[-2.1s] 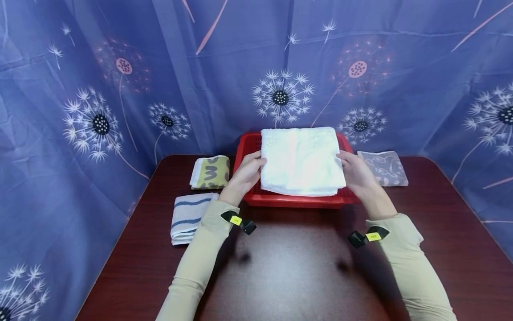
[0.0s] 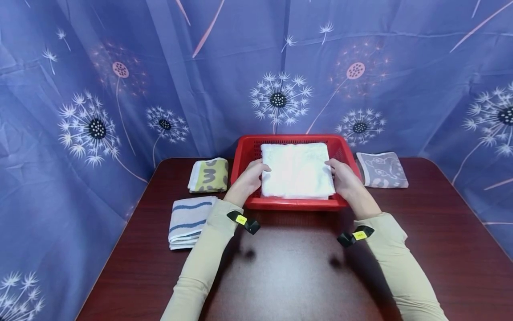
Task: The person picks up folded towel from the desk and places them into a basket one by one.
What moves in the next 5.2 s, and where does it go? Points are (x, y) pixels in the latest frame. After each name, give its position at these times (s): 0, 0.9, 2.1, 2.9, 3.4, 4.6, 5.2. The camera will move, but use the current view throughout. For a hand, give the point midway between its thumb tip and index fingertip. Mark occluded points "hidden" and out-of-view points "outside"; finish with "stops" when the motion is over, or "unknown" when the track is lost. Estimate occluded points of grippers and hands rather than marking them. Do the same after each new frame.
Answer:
left hand: (273, 165) (272, 168) (269, 171) (265, 174) (266, 172) (249, 172) (236, 176)
right hand: (325, 162) (325, 165) (326, 168) (329, 170) (330, 170) (346, 167) (365, 165)

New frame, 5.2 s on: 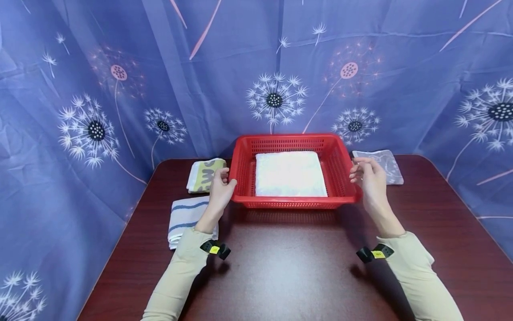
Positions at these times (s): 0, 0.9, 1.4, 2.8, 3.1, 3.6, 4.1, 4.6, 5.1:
left hand: (234, 175) (240, 188) stops
right hand: (360, 162) (371, 169) (380, 168) (388, 165) (396, 167) (398, 167) (398, 171) stops

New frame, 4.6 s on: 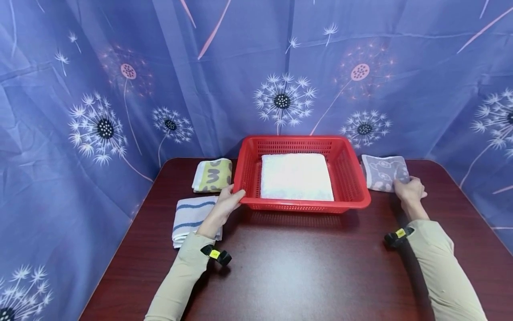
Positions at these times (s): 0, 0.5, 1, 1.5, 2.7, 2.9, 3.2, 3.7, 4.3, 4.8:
lavender patterned folded towel: (386, 173) (386, 174) (386, 178) (385, 181) (384, 184) (384, 185) (384, 187) (384, 190) (385, 192) (385, 194)

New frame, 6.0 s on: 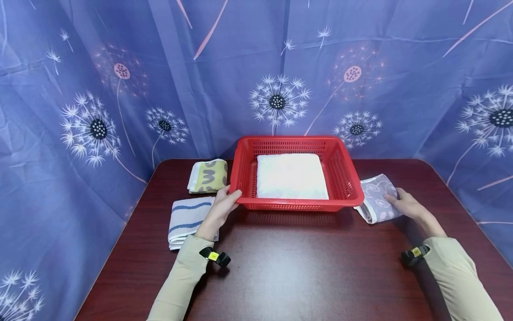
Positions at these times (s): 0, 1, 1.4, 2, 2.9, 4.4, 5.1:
lavender patterned folded towel: (378, 199) (378, 205) (378, 206) (379, 210) (379, 211) stops

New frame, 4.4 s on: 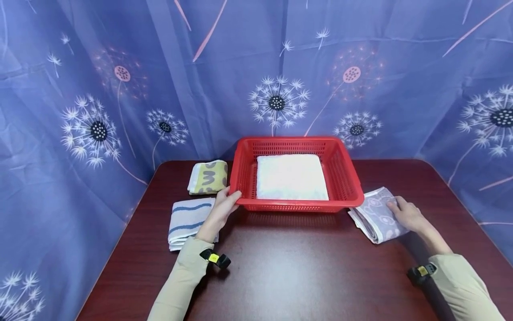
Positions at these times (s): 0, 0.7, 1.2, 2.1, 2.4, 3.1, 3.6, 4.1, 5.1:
lavender patterned folded towel: (379, 215) (379, 215) (379, 217) (382, 222) (382, 224) (381, 227) (381, 231) (380, 236) (373, 241)
right hand: (395, 200) (395, 201) (395, 202) (392, 209) (392, 209) (392, 208) (390, 214) (388, 217) (383, 224)

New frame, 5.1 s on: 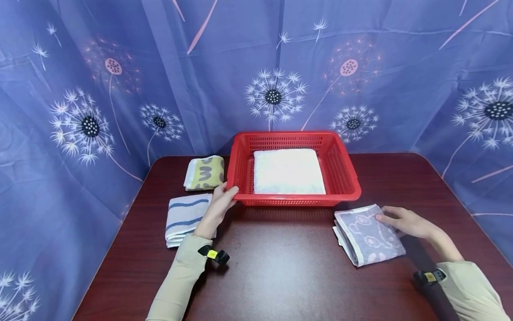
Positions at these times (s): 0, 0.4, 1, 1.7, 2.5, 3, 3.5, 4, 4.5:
lavender patterned folded towel: (370, 235) (365, 236) (358, 236) (351, 237) (339, 239) (332, 239) (326, 241) (319, 242) (313, 243)
right hand: (379, 218) (376, 219) (370, 220) (364, 223) (355, 226) (349, 225) (344, 227) (339, 228) (332, 230)

